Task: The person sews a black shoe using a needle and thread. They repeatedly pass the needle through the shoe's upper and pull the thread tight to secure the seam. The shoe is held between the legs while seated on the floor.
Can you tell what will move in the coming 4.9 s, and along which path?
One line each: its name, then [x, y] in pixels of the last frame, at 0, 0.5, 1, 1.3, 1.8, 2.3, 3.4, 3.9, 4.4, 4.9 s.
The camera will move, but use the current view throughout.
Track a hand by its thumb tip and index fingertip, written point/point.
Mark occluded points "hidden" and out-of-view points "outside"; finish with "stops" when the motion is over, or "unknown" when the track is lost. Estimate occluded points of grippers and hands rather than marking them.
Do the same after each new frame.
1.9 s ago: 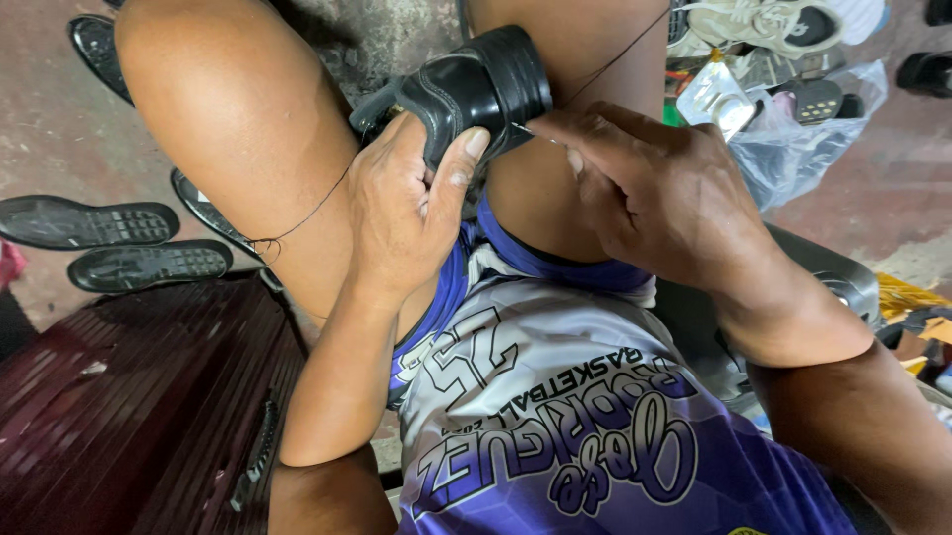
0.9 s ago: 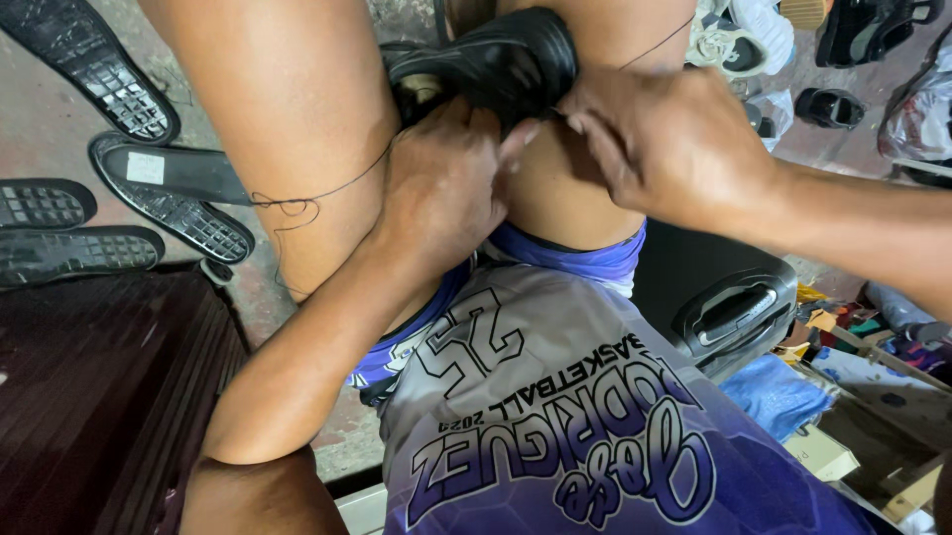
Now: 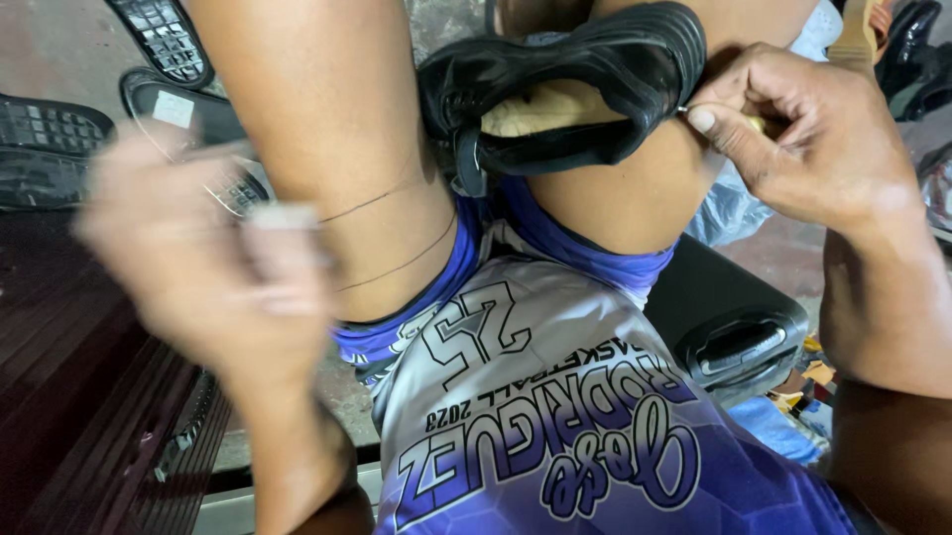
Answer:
black leather shoe: [562, 92] [559, 90] [539, 83] [537, 78] [545, 65] [559, 68] [678, 45] stops
brass-handled sewing awl: [729, 119] [706, 128] [640, 129] [632, 117] [711, 99] [784, 83] hidden hidden hidden [777, 96]
black sewing thread: [372, 202] [306, 210] [366, 202] [366, 200] [351, 199] [692, 79] [680, 86] [663, 132] [688, 120] [695, 92]
left hand: [336, 204]/[287, 179] [438, 218]/[453, 235] [547, 137]/[550, 154] [534, 150]/[548, 149] [529, 127]/[515, 127] [533, 125]/[551, 111] [657, 69]/outside [667, 174]/outside [693, 158]/outside [512, 146]/[497, 90]
right hand: [706, 116]/[711, 121] [689, 120]/[694, 134] [648, 142]/[660, 125] [649, 142]/[655, 116] [621, 128]/[671, 104] [737, 97]/[792, 77] [658, 124]/[695, 92] [696, 86]/[708, 72] unknown

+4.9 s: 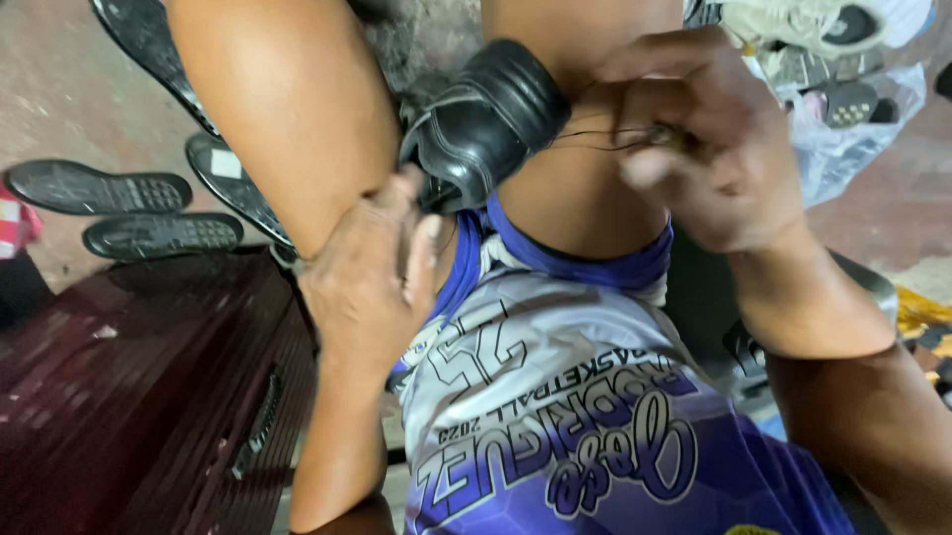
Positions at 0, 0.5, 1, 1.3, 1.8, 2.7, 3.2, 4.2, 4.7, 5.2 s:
black leather shoe: [479, 125] [458, 124] [461, 128] [461, 128] [461, 128] [470, 108] [473, 75] [464, 84] [449, 69] [456, 92]
brass-handled sewing awl: [654, 135] [569, 138] [616, 158] [601, 157] [571, 157] [687, 89] [726, 138] [544, 122] hidden hidden
black sewing thread: [580, 141] [363, 223] [569, 142] [442, 260] [517, 155] [332, 227] [297, 229] [297, 229] [297, 229] [328, 194]
left hand: [428, 211]/[400, 172] [218, 266]/[220, 325] [434, 199]/[401, 214] [412, 192]/[391, 231] [435, 193]/[415, 198] [492, 150]/[471, 138] [485, 106]/[467, 89] [499, 138]/[479, 112] [494, 142]/[471, 144] [296, 240]/[309, 249]
right hand: [607, 170]/[613, 77] [495, 183]/[528, 90] [575, 213]/[568, 53] [559, 181]/[583, 84] [512, 167]/[548, 165] outside/[673, 40] [673, 121]/[648, 76] [610, 175]/[569, 115] [558, 163]/[540, 104] [563, 116]/[585, 104]

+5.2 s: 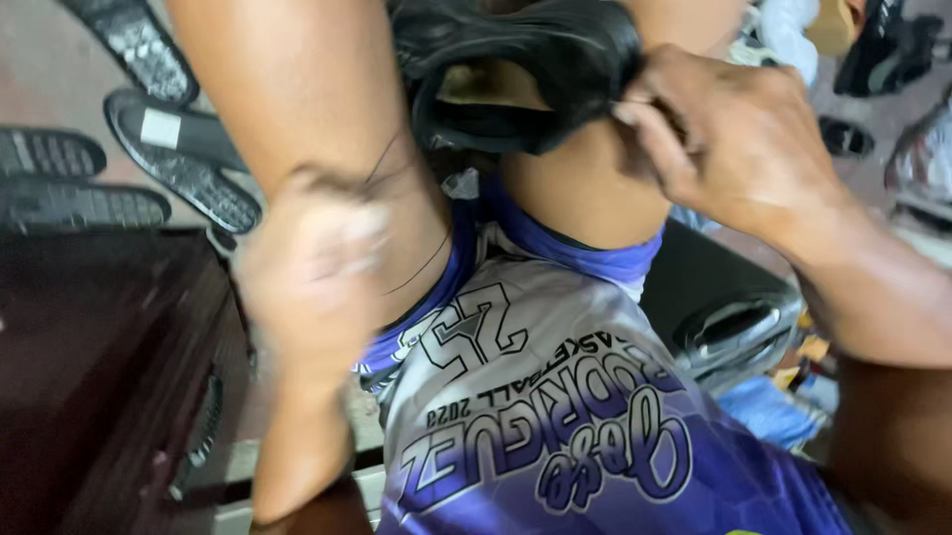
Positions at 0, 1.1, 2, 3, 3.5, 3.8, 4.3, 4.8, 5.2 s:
black leather shoe: [518, 77] [520, 73] [522, 84] [589, 62] stops
brass-handled sewing awl: hidden [616, 120] hidden [728, 109] [643, 107] [736, 142] [665, 140] [640, 151] [623, 158]
black sewing thread: [387, 160] [337, 200] [334, 205] [666, 121] [635, 107] [628, 156] [604, 143] [608, 165] [472, 167]
left hand: [364, 201]/[373, 213] [499, 128]/[495, 124] [509, 138]/[482, 148] [668, 149]/[679, 102] [610, 87]/[614, 30] [628, 171]/[653, 37] [633, 174]/[667, 40] [649, 179]/[654, 6] [605, 156]/[645, 47]
right hand: [622, 111]/[642, 103] [637, 126]/[640, 118] [605, 144]/[650, 123] [711, 145]/[759, 120] [625, 142]/[663, 98] [660, 165]/[676, 148] [630, 180]/[648, 149] [818, 103]/[841, 55] [656, 148]/[652, 102]

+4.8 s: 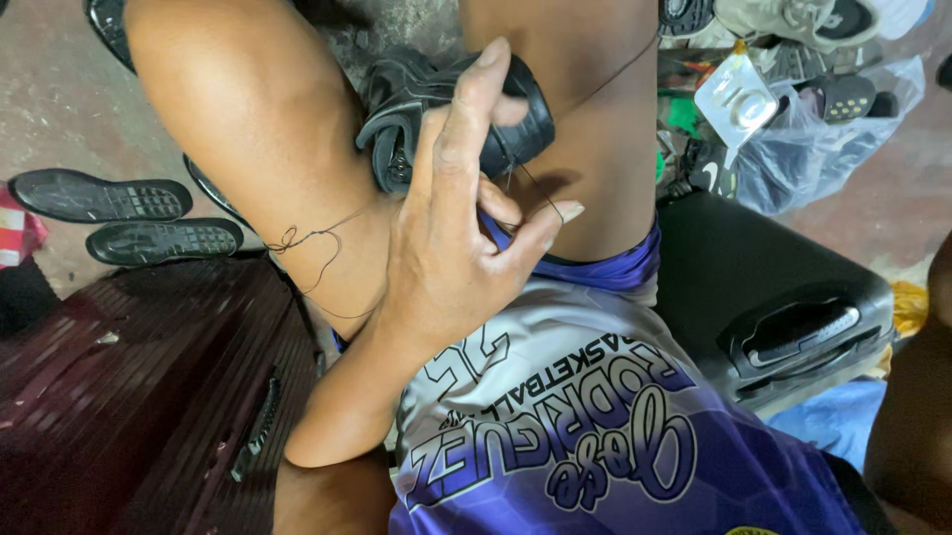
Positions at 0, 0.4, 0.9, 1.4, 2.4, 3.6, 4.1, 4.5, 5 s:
black leather shoe: [424, 107] [424, 107] [437, 129] [432, 128] [466, 119] [464, 97] [458, 102] [448, 104] [433, 100]
brass-handled sewing awl: [565, 174] [557, 180] [549, 149] [543, 141] [660, 127] [641, 69] [616, 157] [599, 164] [600, 148]
black sewing thread: [538, 190] [326, 231] [410, 277] [361, 206] [564, 154] [607, 80] [297, 246] stops
left hand: [567, 205]/[482, 58] [504, 193]/[469, 104] [325, 242]/[292, 309] [289, 231]/[280, 210] [441, 181]/[454, 159] [454, 143]/[479, 129] [440, 104]/[464, 126] [446, 123]/[460, 137] [465, 143]/[435, 153]
right hand: [801, 84]/[823, 24] [593, 165]/[578, 120] [477, 188]/[503, 108] [482, 179]/[508, 104] [597, 142]/[625, 138] [672, 12]/[621, 57] [578, 141]/[553, 114] [565, 148]/[534, 121] [573, 185]/[535, 143]

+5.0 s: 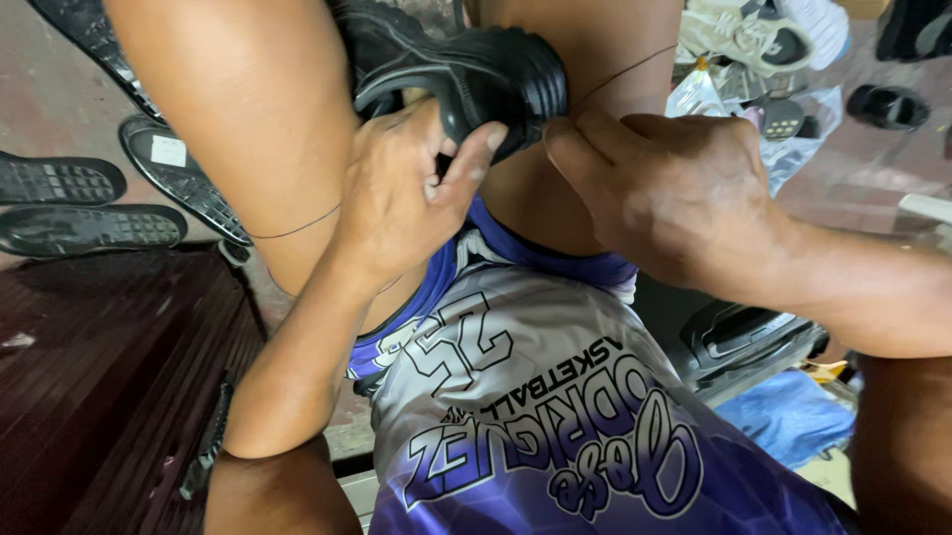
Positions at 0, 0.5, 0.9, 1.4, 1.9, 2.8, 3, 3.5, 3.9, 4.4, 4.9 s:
black leather shoe: [464, 82] [444, 84] [471, 98] [481, 93] [471, 91] [481, 89] stops
brass-handled sewing awl: [632, 143] [636, 127] [638, 114] [649, 113] [558, 129] [580, 117] [619, 116] [717, 112] [714, 129] [709, 153] [712, 146]
black sewing thread: [300, 227] [300, 227] [300, 227] [365, 297] [316, 222] [318, 218] [337, 217] [618, 114] [336, 223] [603, 162] [595, 159]
left hand: [495, 130]/[459, 139] [472, 144]/[432, 155] [196, 284]/[167, 272] [303, 262]/[311, 264] [474, 136]/[467, 146] [488, 144]/[487, 128] [481, 136]/[481, 124] [582, 185]/[578, 146] [574, 141]/[588, 130] [527, 177]/[555, 57] [520, 143]/[552, 51]
right hand: [600, 179]/[570, 134] [525, 148]/[557, 117] [594, 115]/[618, 109] [602, 113]/[623, 115] [571, 139]/[577, 124] [579, 134]/[640, 114] [641, 111]/[758, 85] [666, 126]/[740, 115] [596, 182]/[625, 122] [645, 192]/[673, 163] [649, 188]/[681, 162]

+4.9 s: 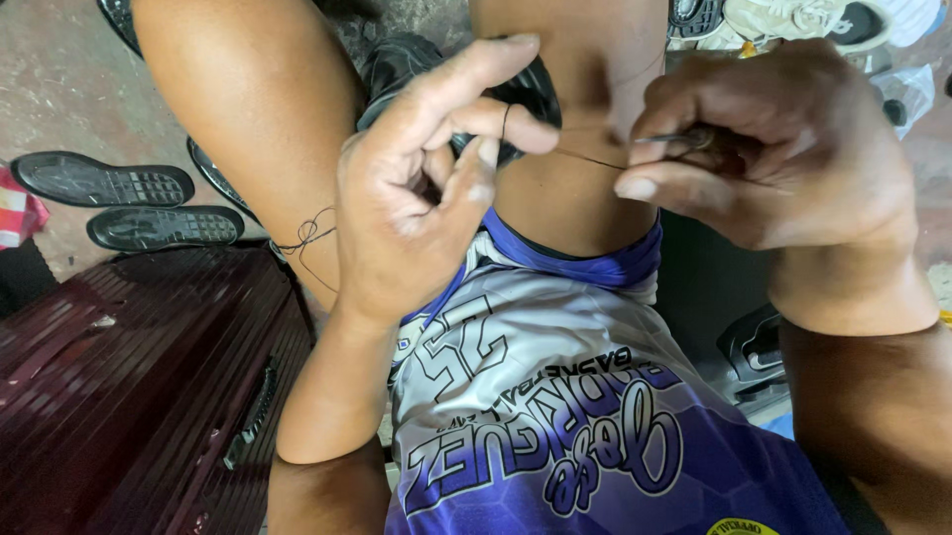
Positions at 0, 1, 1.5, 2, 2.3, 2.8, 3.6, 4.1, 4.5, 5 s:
black leather shoe: [431, 86] [431, 86] [431, 86] [435, 115] [439, 117] [471, 108] [468, 112] [416, 79] [430, 90] [463, 99]
brass-handled sewing awl: [690, 140] [648, 134] [628, 132] [562, 133] [565, 125] [586, 135] [666, 115] [508, 126] [534, 65] [744, 69]
black sewing thread: [583, 156] [551, 185] [576, 124] [342, 204] [311, 205] [312, 211] [586, 135] [305, 216] [302, 217] [291, 218]
left hand: [486, 144]/[501, 53] [556, 194]/[487, 39] [410, 174]/[376, 105] [209, 231]/[230, 291] [217, 248]/[209, 222] [456, 149]/[447, 155] [454, 163]/[473, 151] [455, 156]/[471, 136] [459, 151]/[458, 165] [465, 117]/[443, 151]
right hand: [625, 185]/[659, 157] [819, 45]/[809, 0] [617, 166]/[601, 83] [483, 181]/[520, 97] [495, 174]/[536, 90] [527, 189]/[559, 75] [585, 139]/[615, 133] [451, 108]/[491, 128] [478, 56]/[525, 99] outside/[719, 11]

